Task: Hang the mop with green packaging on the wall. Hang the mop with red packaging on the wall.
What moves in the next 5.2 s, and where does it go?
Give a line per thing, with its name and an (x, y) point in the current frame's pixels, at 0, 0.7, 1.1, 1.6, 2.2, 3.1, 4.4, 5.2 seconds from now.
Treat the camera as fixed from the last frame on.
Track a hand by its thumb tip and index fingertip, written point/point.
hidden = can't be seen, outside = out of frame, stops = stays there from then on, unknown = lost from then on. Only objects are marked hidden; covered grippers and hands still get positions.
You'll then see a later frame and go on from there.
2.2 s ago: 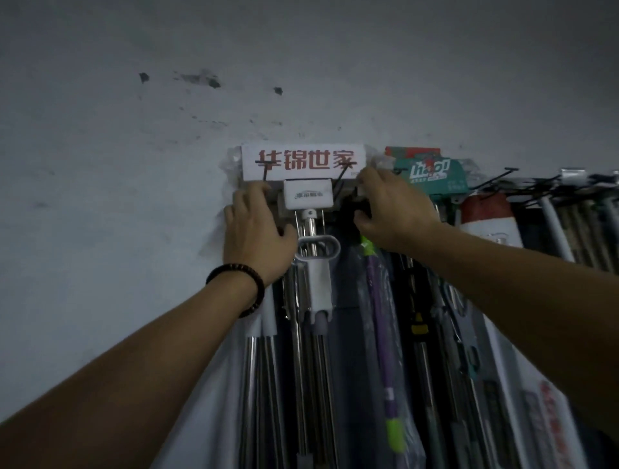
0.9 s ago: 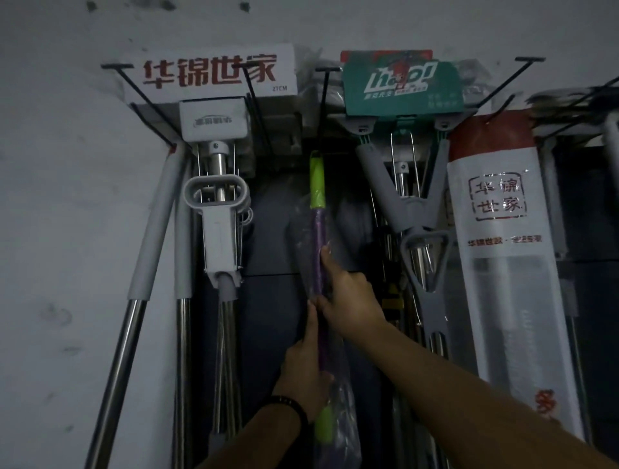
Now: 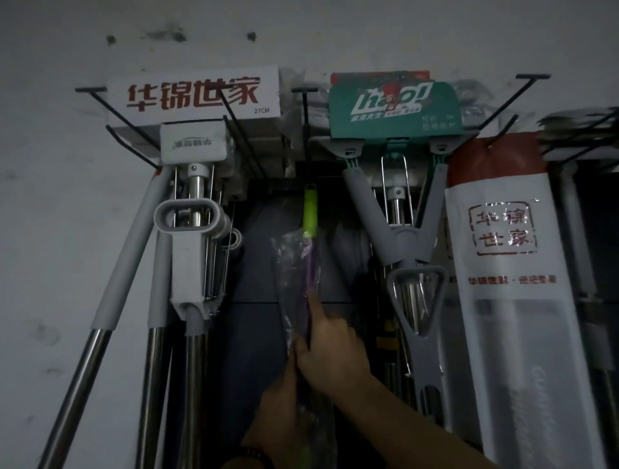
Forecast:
purple and lime pole in plastic wrap: (308, 324) (305, 357) stops
sponge mop with green packaging: (411, 266) (411, 266) (408, 265) (398, 266) (391, 266) (406, 274) (452, 252) (452, 252)
mop in red and white sleeve: (522, 329) (522, 329) (522, 329) (522, 329) (522, 329) (528, 372) (498, 311) (503, 286)
mop in red and white sleeve: hidden hidden hidden hidden hidden hidden (604, 312) (502, 308)
left hand: (323, 372)/(302, 348) (322, 468)/(318, 402) (367, 349)/(350, 269) (381, 203)/(381, 99) (355, 190)/(376, 121) (423, 252)/(418, 191) (533, 229)/(532, 251) (559, 207)/(503, 246)
right hand: (298, 335)/(311, 280) (369, 339)/(373, 290) (422, 257)/(420, 206) (434, 150)/(427, 101) (421, 160)/(420, 111) (537, 194)/(539, 176) (522, 194)/(530, 197) (459, 208)/(474, 211)

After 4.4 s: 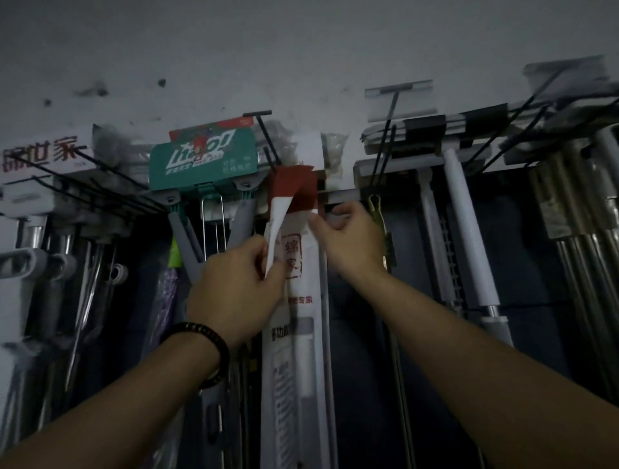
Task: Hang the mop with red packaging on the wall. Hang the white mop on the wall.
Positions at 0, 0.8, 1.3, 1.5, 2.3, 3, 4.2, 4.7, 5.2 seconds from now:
mop in red and white sleeve: (271, 334) (270, 309) (281, 308) (288, 322) (296, 331) (302, 321) (318, 337) stops
white flat mop: (484, 280) (484, 280) (484, 280) (484, 280) (484, 280) (484, 280) (480, 274) (486, 267) (477, 273)
left hand: (281, 253)/(271, 275) (284, 232)/(266, 270) (291, 242)/(275, 219) (307, 256)/(295, 215) (330, 274)/(310, 220) (329, 271)/(315, 238) (394, 224)/(391, 186) (437, 188)/(432, 116) (433, 194)/(421, 134)
right hand: (312, 214)/(330, 215) (312, 226)/(317, 229) (310, 228)/(318, 234) (316, 223)/(328, 228) (317, 212)/(324, 221) (323, 231)/(325, 237) (424, 178)/(433, 160) (477, 171)/(474, 108) (461, 183)/(459, 125)

